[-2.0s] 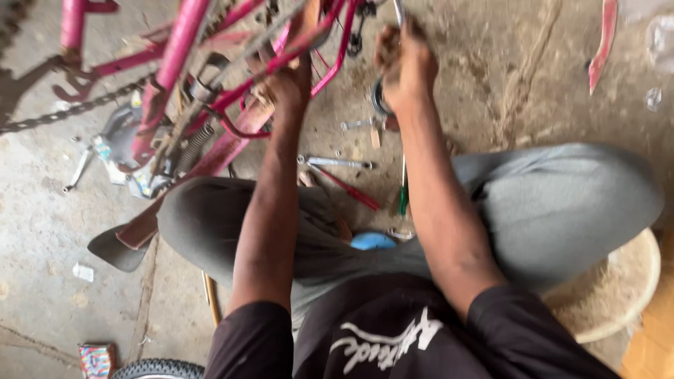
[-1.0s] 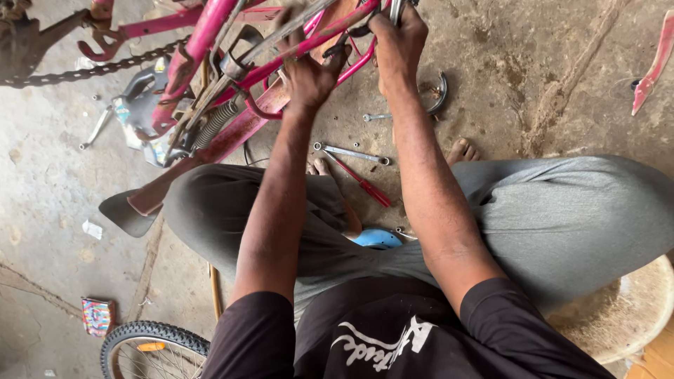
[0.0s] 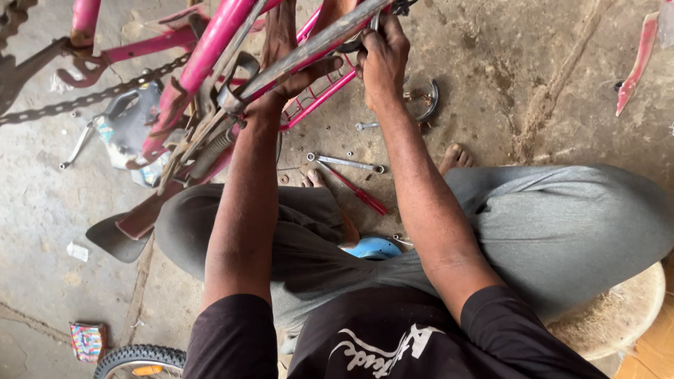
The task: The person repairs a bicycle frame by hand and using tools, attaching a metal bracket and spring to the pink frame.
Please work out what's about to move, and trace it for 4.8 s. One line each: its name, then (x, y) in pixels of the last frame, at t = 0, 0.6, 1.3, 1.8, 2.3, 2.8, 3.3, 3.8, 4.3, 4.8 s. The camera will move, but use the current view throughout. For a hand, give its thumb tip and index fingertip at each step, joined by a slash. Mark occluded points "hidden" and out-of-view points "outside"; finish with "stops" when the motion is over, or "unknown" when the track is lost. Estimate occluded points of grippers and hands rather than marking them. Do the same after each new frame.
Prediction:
pink bicycle frame: (253, 89) (252, 82) (266, 77) (273, 72) (257, 76) (263, 78) (259, 77) (269, 74) (272, 75) (282, 67)
small silver open-ended wrench: (376, 21) (380, 39) hidden hidden hidden outside outside hidden hidden hidden
left hand: (343, 71)/outside (338, 61)/outside (305, 69)/(235, 30) (304, 72)/(240, 35) (336, 58)/(279, 8) (344, 56)/(290, 10) (343, 57)/(290, 6) (347, 55)/(305, 1) (351, 51)/outside (350, 53)/(311, 13)
right hand: (369, 34)/(365, 25) (369, 43)/(364, 44) (356, 17)/(336, 18) (364, 10)/outside (348, 39)/(346, 36) outside outside outside outside outside

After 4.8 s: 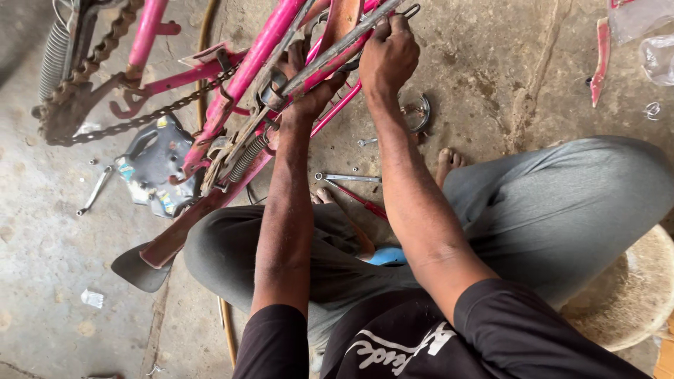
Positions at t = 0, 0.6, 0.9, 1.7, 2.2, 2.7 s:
pink bicycle frame: (290, 93) (292, 85) (289, 76) (298, 64) (280, 75) (275, 101)
small silver open-ended wrench: hidden (434, 50) (403, 113) hidden hidden hidden
left hand: (349, 72)/(312, 44) (357, 86)/(306, 44) (391, 82)/(374, 52) outside outside (379, 169)/(370, 130)
right hand: (387, 21)/(385, 22) (443, 58)/(440, 64) (411, 114)/(411, 117) (390, 126)/(390, 126) (369, 143)/(372, 142) (351, 115)/(356, 115)

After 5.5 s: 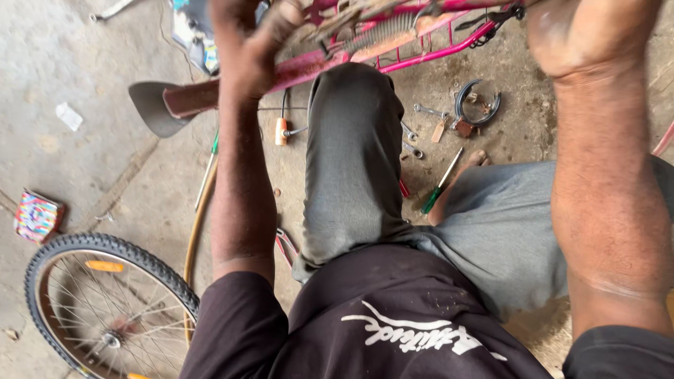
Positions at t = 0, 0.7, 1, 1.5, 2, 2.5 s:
pink bicycle frame: (390, 26) (395, 22) (404, 19) (415, 8) outside outside
right hand: (508, 24)/(493, 3) (476, 65)/(472, 32) (441, 60)/(440, 22) (375, 15)/outside outside (367, 7)/outside

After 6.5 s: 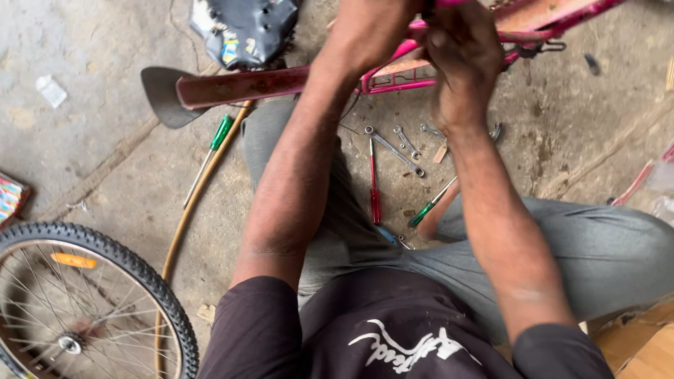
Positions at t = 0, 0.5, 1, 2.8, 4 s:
pink bicycle frame: (495, 32) (492, 24) (479, 26) (471, 39) (493, 29)
right hand: (436, 43)/(446, 11) (422, 23)/(425, 4) (418, 28)/(418, 15) unknown

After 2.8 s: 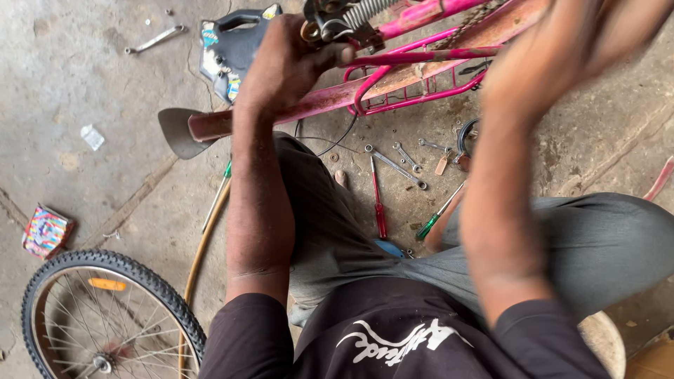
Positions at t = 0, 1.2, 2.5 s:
pink bicycle frame: (427, 55) (442, 45) (443, 50)
left hand: (350, 57)/(337, 49) (359, 48)/(355, 47) (357, 38)/(365, 35)

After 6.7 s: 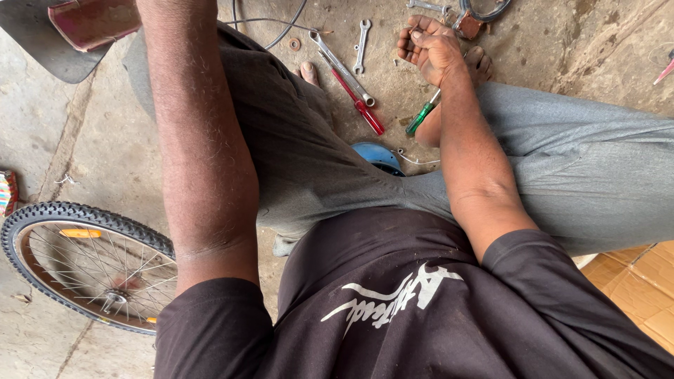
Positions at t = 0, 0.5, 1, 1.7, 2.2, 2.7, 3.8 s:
right hand: (413, 31)/(410, 22) (418, 23)/(417, 17) outside outside outside/(546, 5) outside outside

